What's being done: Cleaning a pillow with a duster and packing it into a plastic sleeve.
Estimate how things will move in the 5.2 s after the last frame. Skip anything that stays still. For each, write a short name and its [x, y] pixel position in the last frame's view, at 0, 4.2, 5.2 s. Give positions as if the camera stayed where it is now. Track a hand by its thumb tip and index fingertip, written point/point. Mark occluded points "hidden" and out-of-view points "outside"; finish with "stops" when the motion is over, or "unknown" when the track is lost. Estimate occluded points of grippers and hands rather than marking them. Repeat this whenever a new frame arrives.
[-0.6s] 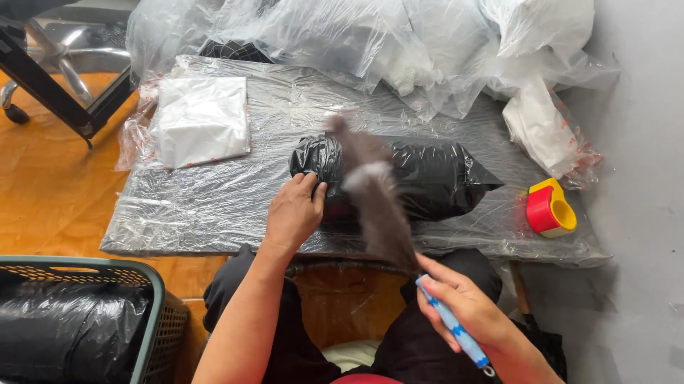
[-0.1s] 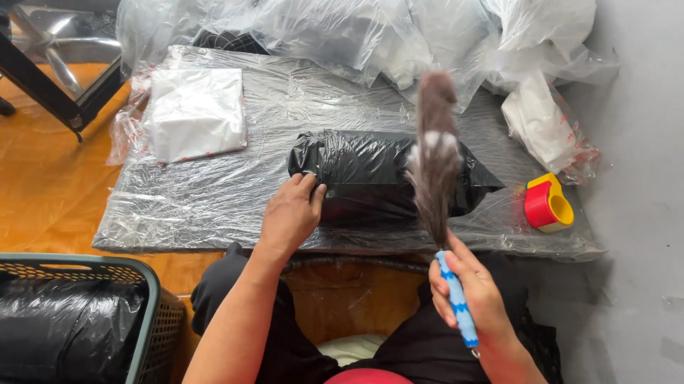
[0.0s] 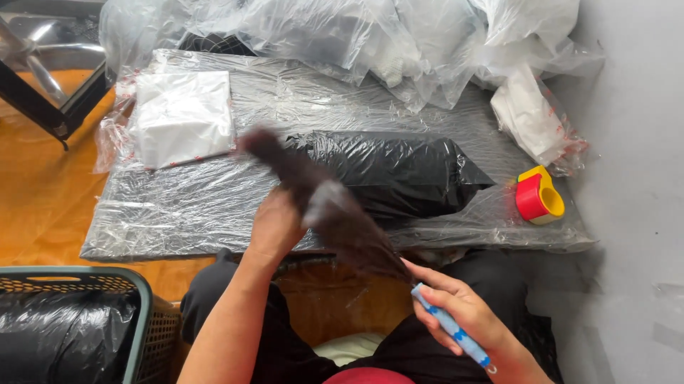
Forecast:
brown feather duster with blue handle: [358, 237] [465, 164] [465, 164]
left hand: [311, 198]/[307, 193] outside [371, 238]/[360, 219]
right hand: [431, 289]/[408, 257] [414, 193]/[419, 185] [399, 186]/[399, 180]

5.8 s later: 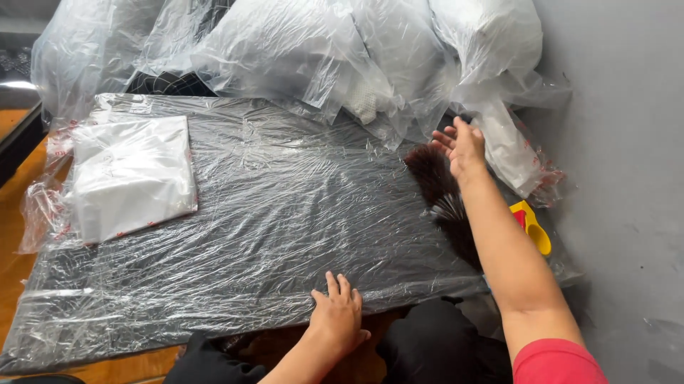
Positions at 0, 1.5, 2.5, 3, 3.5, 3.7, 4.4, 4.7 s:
brown feather duster with blue handle: [449, 213] [449, 213] [449, 213] [449, 213] [466, 218] [465, 216] [475, 171] [334, 257]
white pillow in clear plastic sleeve: [489, 34] [419, 32] [360, 196] [351, 211] [368, 222] [366, 229] [353, 243] [339, 227]
left hand: [367, 333]/[351, 290] [374, 325]/[352, 295] [285, 234]/[273, 233] [271, 295]/[254, 293] [301, 282]/[263, 255] [302, 285]/[257, 253] [305, 285]/[250, 252] [300, 283]/[270, 254]
right hand: [458, 120]/[458, 124] [369, 67]/[366, 58] [421, 225]/[439, 213] [403, 253]/[407, 231] [473, 248]/[490, 235] [481, 264]/[498, 256] [492, 237]/[500, 217] [422, 309]/[406, 282]

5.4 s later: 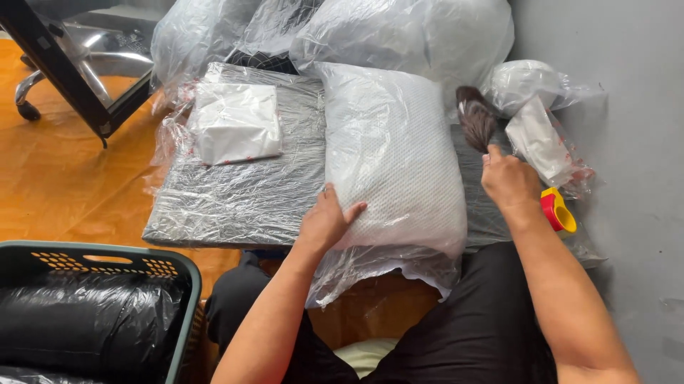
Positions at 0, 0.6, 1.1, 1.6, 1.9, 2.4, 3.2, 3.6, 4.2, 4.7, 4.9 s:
brown feather duster with blue handle: [478, 126] [393, 209] [430, 168] [438, 148] [400, 177] [491, 159] [518, 149] [518, 149] [478, 169] [422, 180] [455, 161]
white pillow in clear plastic sleeve: [393, 160] [396, 155] [416, 167] [427, 152] [427, 147] [425, 152] [428, 140] [427, 152] [420, 161] [412, 160] [412, 160]
left hand: [362, 204]/[328, 187] [352, 209]/[329, 207] [368, 184]/[328, 165] [395, 187]/[348, 168] [393, 185]/[343, 166] [381, 184]/[334, 168] [380, 172]/[354, 177] [328, 178]/[323, 176] [360, 195]/[341, 188] [315, 156]/[304, 160] [287, 135]/[284, 143]
right hand: [479, 161]/[483, 155] [464, 212]/[459, 196] [481, 201]/[486, 203] [478, 190]/[485, 197] [463, 200]/[468, 201] [491, 203]/[505, 190] [480, 181]/[467, 174] [446, 187]/[445, 159] [492, 225]/[502, 222] [492, 241]/[487, 216] [521, 241]/[519, 215]

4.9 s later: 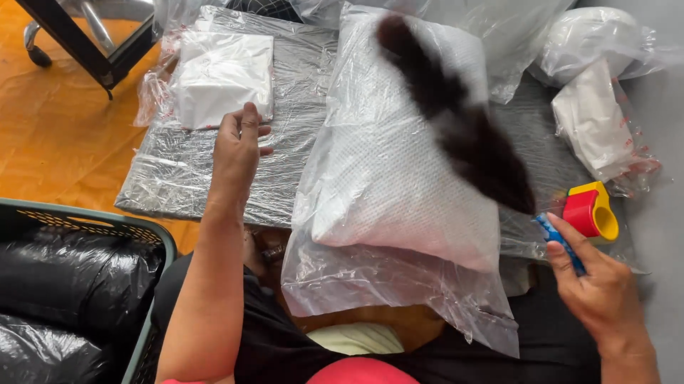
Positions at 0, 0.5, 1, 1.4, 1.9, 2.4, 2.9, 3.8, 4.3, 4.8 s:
brown feather duster with blue handle: [476, 144] [408, 192] [390, 132] [442, 101] [398, 151] [416, 113] [397, 215] [397, 154] [464, 38] [465, 117]
white pillow in clear plastic sleeve: [406, 149] [406, 149] [420, 157] [429, 145] [437, 139] [432, 142] [426, 130] [423, 134] [426, 142] [427, 145]
left hand: [252, 108]/[260, 115] [280, 124]/[277, 123] [375, 184]/[330, 148] [372, 189]/[342, 160] [377, 194]/[339, 191] [388, 209]/[347, 156] [306, 121]/[285, 106] [406, 210]/[375, 158] [400, 224]/[374, 171] [383, 198]/[345, 154]
right hand: [542, 257]/[545, 224] [507, 268]/[505, 233] [493, 170]/[494, 150] [528, 164]/[528, 148] [504, 183]/[499, 166] [509, 160]/[512, 135] [505, 229]/[491, 199] [498, 160]/[498, 135] [530, 65]/[544, 69] [534, 163]/[557, 172]

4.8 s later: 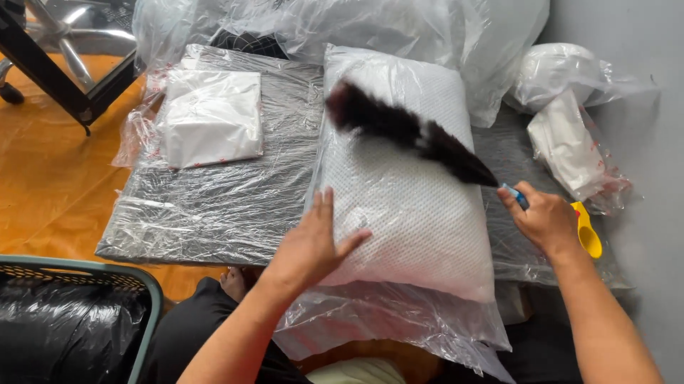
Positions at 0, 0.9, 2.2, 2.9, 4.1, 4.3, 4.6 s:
brown feather duster with blue handle: [438, 144] [461, 201] [386, 263] [447, 116] [506, 169] [518, 176] [518, 176]
white pillow in clear plastic sleeve: [404, 176] [404, 169] [404, 169] [408, 180] [426, 173] [419, 176] [418, 170]
left hand: [364, 231]/[324, 186] [330, 187]/[295, 163] [288, 171]/[271, 165] [347, 222]/[307, 185] [360, 222]/[325, 190] [361, 217]/[329, 178] [387, 220]/[336, 187]
right hand: [505, 189]/[526, 196] [515, 283]/[518, 280] [489, 244]/[483, 223] [511, 169]/[522, 167] [502, 219]/[515, 208] [492, 215]/[473, 220] [492, 215]/[469, 208]

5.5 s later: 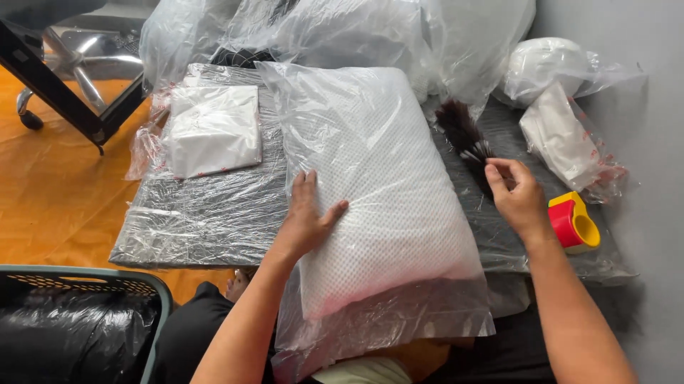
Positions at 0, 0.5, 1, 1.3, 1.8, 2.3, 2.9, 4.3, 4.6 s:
brown feather duster with blue handle: [478, 158] [484, 160] [381, 146] [400, 196] [429, 162] [477, 160] [493, 168] [543, 215] [543, 215]
white pillow in clear plastic sleeve: [374, 187] [371, 180] [368, 185] [368, 185] [368, 185] [368, 185] [377, 184] [398, 180] [406, 143]
left hand: [346, 204]/[309, 172] [333, 192]/[290, 171] [282, 164]/[262, 155] [252, 157]/[244, 149] [261, 159]/[251, 153] [254, 159]/[246, 154] [346, 202]/[299, 193] [333, 223]/[315, 232] [440, 181]/[409, 160]
right hand: [489, 177]/[489, 170] [523, 217]/[532, 222] [462, 192]/[458, 173] [508, 239]/[500, 215] [509, 219]/[513, 203] [516, 243]/[523, 230] [487, 216]/[502, 205] [409, 260]/[457, 213] [392, 243]/[399, 224]

